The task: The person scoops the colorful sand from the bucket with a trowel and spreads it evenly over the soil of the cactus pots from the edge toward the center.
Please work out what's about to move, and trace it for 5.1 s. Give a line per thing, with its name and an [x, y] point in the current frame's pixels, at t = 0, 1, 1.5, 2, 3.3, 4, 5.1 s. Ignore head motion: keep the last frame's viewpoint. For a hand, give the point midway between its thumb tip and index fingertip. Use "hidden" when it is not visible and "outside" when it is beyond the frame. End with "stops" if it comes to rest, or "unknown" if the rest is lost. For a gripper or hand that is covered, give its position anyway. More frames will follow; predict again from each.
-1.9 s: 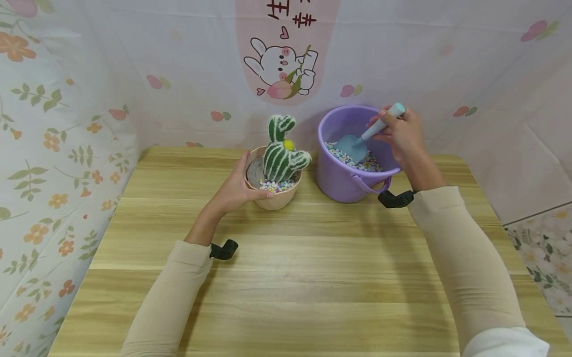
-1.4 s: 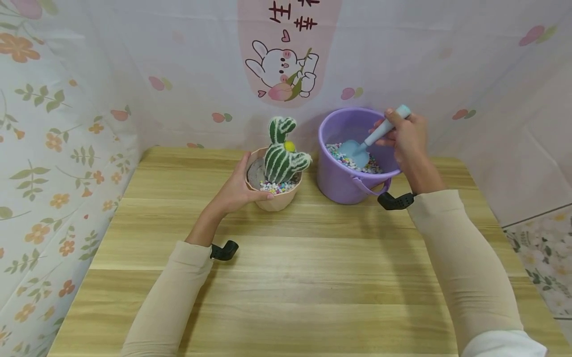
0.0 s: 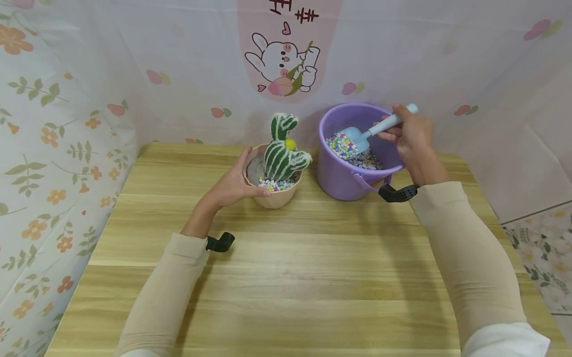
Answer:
light blue plastic trowel: [373, 131] [384, 123] [390, 126] [392, 133] [373, 168] [359, 179] [346, 177]
left hand: [263, 167] [260, 170] [259, 172] [258, 173] stops
right hand: [398, 104] [419, 98] [428, 103] [435, 111] [415, 150] [400, 164] [382, 161]

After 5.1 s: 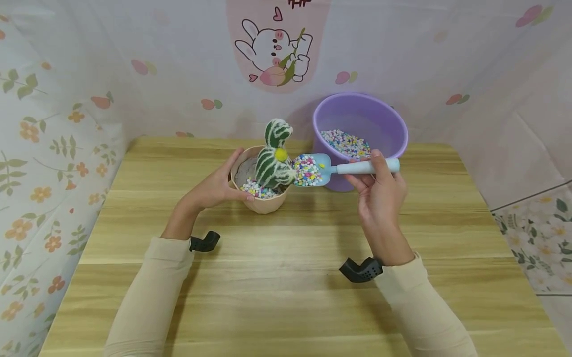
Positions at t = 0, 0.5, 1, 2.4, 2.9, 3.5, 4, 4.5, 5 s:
light blue plastic trowel: [341, 169] [338, 168] [333, 166] [325, 156] [321, 152] [319, 148] [316, 145] [314, 142] [324, 132]
right hand: [377, 152] [373, 150] [367, 145] [353, 130] [347, 128] [340, 122] [334, 118] [328, 116] [344, 102]

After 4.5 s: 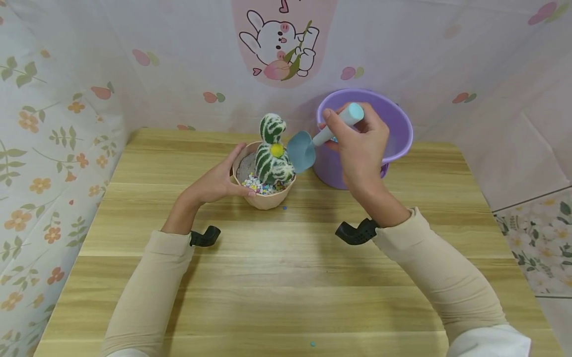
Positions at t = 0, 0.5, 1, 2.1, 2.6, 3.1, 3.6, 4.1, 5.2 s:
light blue plastic trowel: [318, 140] [329, 129] [361, 110] [395, 105] [391, 105] [382, 107] [373, 108] [367, 111] [359, 112]
right hand: [333, 113] [351, 99] [396, 75] [429, 68] [419, 70] [405, 74] [397, 79] [390, 84] [383, 86]

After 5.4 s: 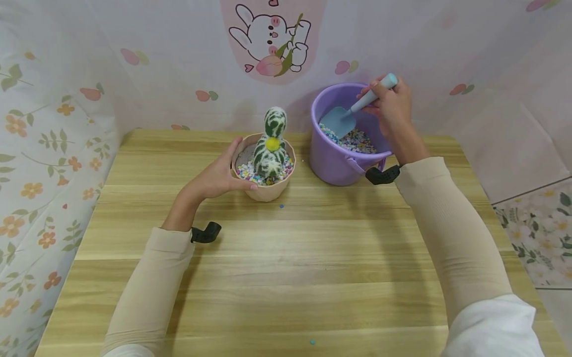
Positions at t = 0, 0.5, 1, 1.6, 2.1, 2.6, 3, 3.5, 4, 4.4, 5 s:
light blue plastic trowel: [355, 107] [352, 111] [356, 114] [358, 115] [361, 119] [363, 122] [363, 124] [358, 121] [357, 120] [360, 118] [362, 112]
right hand: [378, 80] [370, 83] [372, 84] [378, 84] [385, 85] [389, 87] [388, 90] [382, 92] [379, 87] [384, 87] [391, 83]

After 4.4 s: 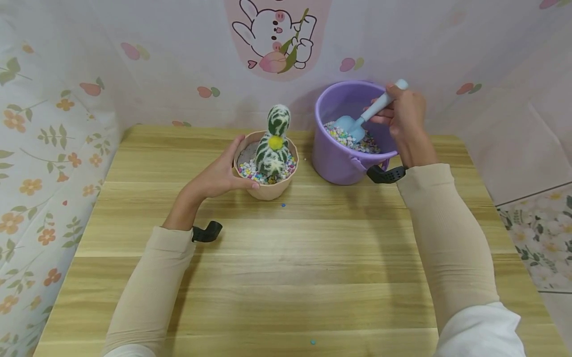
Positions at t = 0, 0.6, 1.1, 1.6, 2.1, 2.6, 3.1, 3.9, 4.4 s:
light blue plastic trowel: [365, 117] [367, 110] [378, 105] [386, 101] [388, 103] [386, 106] [380, 119] [369, 138] [361, 151]
right hand: [390, 85] [398, 82] [415, 76] [430, 76] [437, 80] [437, 85] [430, 99] [418, 119] [408, 134]

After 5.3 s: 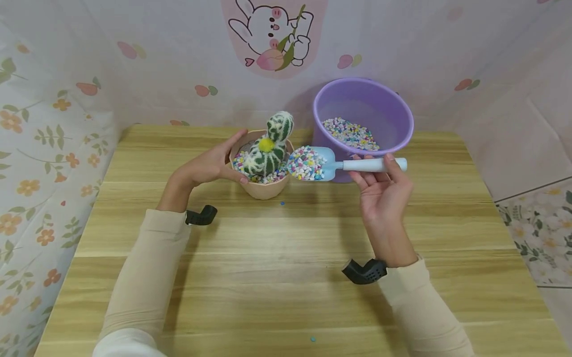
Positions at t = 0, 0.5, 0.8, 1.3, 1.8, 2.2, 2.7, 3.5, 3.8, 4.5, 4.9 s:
light blue plastic trowel: [344, 166] [340, 168] [340, 168] [339, 168] [339, 167] [335, 164] [331, 160] [332, 154] [331, 153] [331, 149] [332, 147]
right hand: [388, 152] [383, 156] [379, 157] [376, 158] [382, 154] [377, 149] [373, 145] [371, 136] [370, 134] [370, 130] [369, 128]

